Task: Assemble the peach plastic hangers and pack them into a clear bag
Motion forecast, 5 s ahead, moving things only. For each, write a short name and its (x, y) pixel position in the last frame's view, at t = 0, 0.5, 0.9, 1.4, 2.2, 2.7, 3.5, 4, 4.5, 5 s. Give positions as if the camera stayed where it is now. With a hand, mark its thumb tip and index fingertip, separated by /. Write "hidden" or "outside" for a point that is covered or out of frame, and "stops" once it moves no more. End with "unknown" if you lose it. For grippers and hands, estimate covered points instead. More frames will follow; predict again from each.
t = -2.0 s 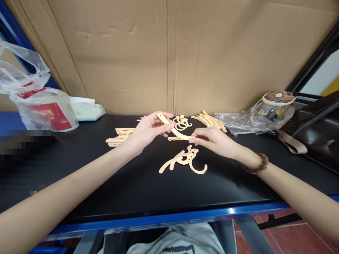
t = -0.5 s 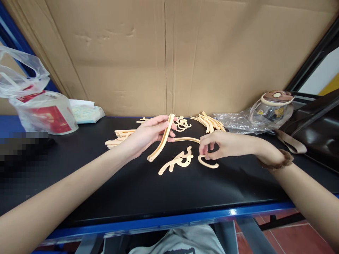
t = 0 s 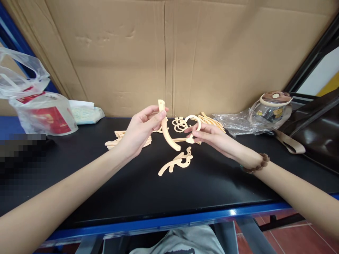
peach curved hanger arm: (165, 131) (172, 133) (177, 147) (177, 147) (173, 148) (178, 149) (158, 133) (161, 142) (163, 148) (166, 150)
peach hanger hook: (197, 123) (196, 124) (192, 129) (194, 126) (190, 133) (194, 131) (171, 111) (174, 113) (181, 119) (188, 123)
peach curved hanger arm: (182, 140) (182, 140) (182, 140) (182, 140) (182, 140) (182, 140) (187, 138) (198, 121) (190, 141) (188, 145)
left hand: (168, 113)/(170, 113) (169, 123)/(163, 118) (185, 150)/(181, 147) (184, 150)/(178, 146) (190, 156)/(183, 151) (185, 151)/(179, 146) (167, 130)/(168, 130) (173, 131)/(172, 131) (182, 139)/(182, 142) (184, 140)/(186, 148)
right hand: (192, 134)/(192, 137) (192, 133)/(193, 135) (189, 138)/(191, 140) (191, 136)/(189, 132) (189, 143)/(190, 143) (185, 143)/(192, 141) (196, 134)/(194, 139) (204, 117)/(207, 121) (186, 145)/(196, 150) (185, 148)/(185, 152)

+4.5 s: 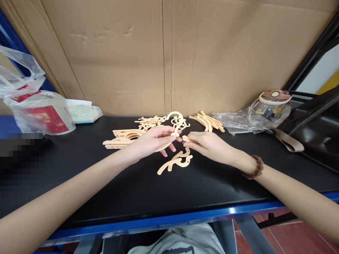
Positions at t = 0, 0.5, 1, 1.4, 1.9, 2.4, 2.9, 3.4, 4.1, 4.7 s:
peach curved hanger arm: (162, 147) (165, 150) (165, 151) (165, 153) (168, 150) (176, 143) (180, 132) (190, 132) (190, 133) (191, 135)
peach hanger hook: (180, 118) (186, 122) (189, 127) (189, 128) (188, 126) (187, 116) (202, 101) (214, 107) (230, 114) (228, 127)
peach curved hanger arm: (189, 140) (187, 144) (191, 146) (193, 148) (186, 146) (189, 134) (207, 125) (249, 133) (244, 149) hidden
peach notched hanger extension: (173, 162) (173, 162) (173, 162) (173, 162) (173, 162) (173, 162) (173, 162) (173, 162) (174, 146) (175, 141)
left hand: (181, 137)/(181, 141) (183, 138)/(185, 147) (181, 145)/(183, 146) (182, 145)/(183, 147) (182, 140)/(183, 142) (179, 143)/(184, 131) (173, 134)/(175, 133) (178, 142)/(177, 129) (173, 144)/(177, 145) (178, 139)/(173, 143)
right hand: (185, 144)/(196, 148) (184, 147)/(184, 151) (185, 151)/(185, 154) (187, 154)/(190, 159) (184, 148)/(190, 157) (187, 137)/(189, 144) (194, 128)/(196, 114) (195, 134)/(190, 131) (193, 135)/(190, 135) (189, 138)/(188, 140)

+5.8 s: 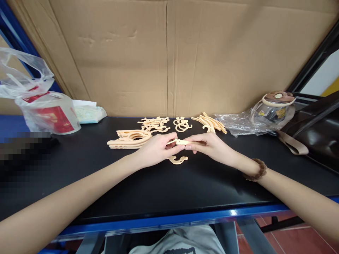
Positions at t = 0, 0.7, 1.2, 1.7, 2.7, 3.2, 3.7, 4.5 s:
peach curved hanger arm: (191, 143) (189, 148) (188, 150) (187, 146) (188, 143) (186, 144) (181, 143) (176, 148)
peach hanger hook: (210, 128) (210, 127) (209, 127) (209, 128) (209, 115) (203, 125) (198, 134) (193, 142)
peach curved hanger arm: hidden (241, 153) (237, 152) (240, 150) hidden hidden hidden (196, 153)
peach notched hanger extension: (172, 142) (176, 148) hidden hidden (184, 129) (177, 127) (170, 126) (168, 132)
left hand: (184, 146)/(171, 149) (182, 152)/(168, 157) (181, 154)/(168, 156) (181, 149)/(170, 150) (179, 146)/(186, 131) (168, 142)/(180, 144) (165, 133)/(175, 140) (169, 123)/(163, 113)
right hand: (186, 147)/(181, 148) (187, 152)/(181, 152) (187, 154)/(181, 156) (185, 150)/(187, 155) (188, 145)/(192, 113) (190, 146)/(187, 126) (188, 148)/(188, 119) (188, 155)/(182, 125)

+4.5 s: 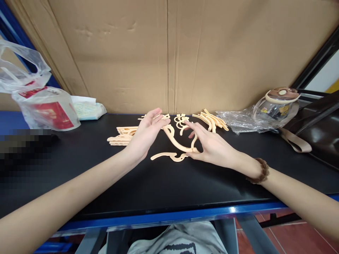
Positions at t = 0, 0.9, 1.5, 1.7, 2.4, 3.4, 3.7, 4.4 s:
peach curved hanger arm: (177, 145) (178, 139) (163, 124) (163, 130) hidden hidden hidden hidden
peach hanger hook: (194, 139) (191, 136) (175, 113) (176, 119) (170, 147) hidden hidden hidden
peach curved hanger arm: (197, 150) (197, 149) (194, 133) (190, 139) (171, 155) (180, 150) (182, 149) (190, 141)
peach notched hanger extension: (169, 129) (174, 120) (158, 106) (161, 112) (170, 138) hidden hidden hidden
peach notched hanger extension: (172, 156) (172, 156) (198, 166) (211, 157) (216, 158) (206, 145) (199, 140) (201, 136)
left hand: (169, 119)/(163, 109) (183, 127)/(184, 123) (168, 114)/(167, 114) (170, 119)/(167, 116) (164, 141)/(170, 138) (187, 143)/(185, 145) (185, 151)/(182, 145) (189, 144)/(189, 146)
right hand: (188, 153)/(183, 121) (186, 150)/(180, 119) (189, 155)/(194, 158) (199, 149)/(202, 152) (207, 151)/(199, 150) (196, 140)/(190, 140) (201, 135)/(194, 139) (199, 138)/(200, 148)

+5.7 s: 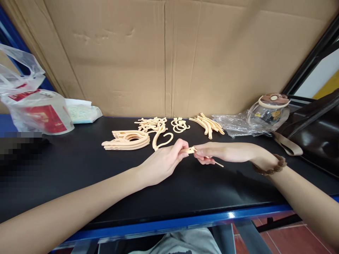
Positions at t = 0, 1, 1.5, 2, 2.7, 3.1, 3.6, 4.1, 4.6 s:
peach curved hanger arm: hidden (160, 139) (167, 136) (176, 161) (185, 173) (185, 172) (185, 172) (183, 174) (182, 173)
peach hanger hook: hidden (172, 146) (181, 144) (191, 154) (189, 159) (184, 159) (182, 158) (181, 158) (186, 159)
peach curved hanger arm: (188, 151) (193, 161) (196, 163) (201, 165) (195, 159) (192, 158) (188, 155) (191, 157) (191, 158)
peach notched hanger extension: hidden (165, 133) (170, 137) (175, 149) (172, 161) (174, 161) (176, 164) (172, 166) (169, 164)
peach notched hanger extension: (209, 158) (208, 153) (199, 153) (201, 152) (181, 152) (179, 151) (181, 153) (179, 153) (177, 154)
left hand: (184, 153)/(185, 154) (191, 166)/(196, 163) (173, 157)/(186, 159) (176, 160)/(186, 145) (182, 175)/(187, 146) (176, 159)/(185, 149) (175, 161)/(176, 161) (175, 171)/(174, 168) (174, 174)/(172, 162)
right hand: (194, 151)/(205, 162) (203, 166)/(204, 164) (213, 155)/(212, 163) (206, 156)/(195, 157) (191, 156)/(184, 154) (190, 166)/(181, 166) (189, 167)/(178, 164) (189, 163)/(180, 162) (189, 156)/(182, 155)

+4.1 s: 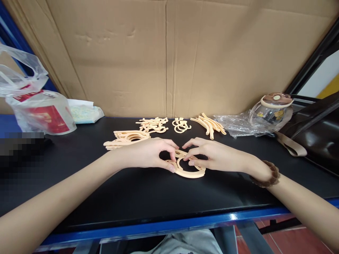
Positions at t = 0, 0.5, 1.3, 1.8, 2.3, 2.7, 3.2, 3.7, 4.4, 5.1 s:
peach curved hanger arm: (185, 174) (184, 174) (186, 171) (170, 144) (179, 145) (180, 149) (128, 133) (130, 142) (132, 142) (129, 141)
peach hanger hook: (183, 159) (188, 159) (185, 156) (171, 138) (187, 136) (186, 133) (134, 123) (135, 134) stops
peach curved hanger arm: (193, 157) (193, 159) (196, 156) (173, 138) (189, 133) (191, 130) (135, 121) (137, 131) stops
peach notched hanger extension: (174, 166) (171, 164) (174, 164) (158, 135) (172, 139) (170, 143) (118, 133) (121, 139) (120, 139) (119, 139)
peach notched hanger extension: (181, 153) (179, 154) (183, 153) (181, 140) (180, 127) (172, 132) (118, 126) (120, 133) stops
left hand: (177, 171)/(176, 168) (176, 174)/(174, 162) (181, 171)/(176, 166) (165, 144)/(165, 126) (182, 149)/(188, 125) (171, 150)/(177, 128) (123, 138)/(127, 122) (121, 143)/(132, 130) (131, 146)/(141, 133) (144, 126)/(151, 120)
right hand: (191, 163)/(182, 163) (191, 156)/(184, 155) (192, 179)/(189, 160) (195, 144)/(194, 131) (183, 161)/(183, 123) (187, 153)/(187, 116) (188, 152)/(183, 129) (187, 155)/(180, 133) (187, 157)/(179, 140) (187, 160)/(179, 144)

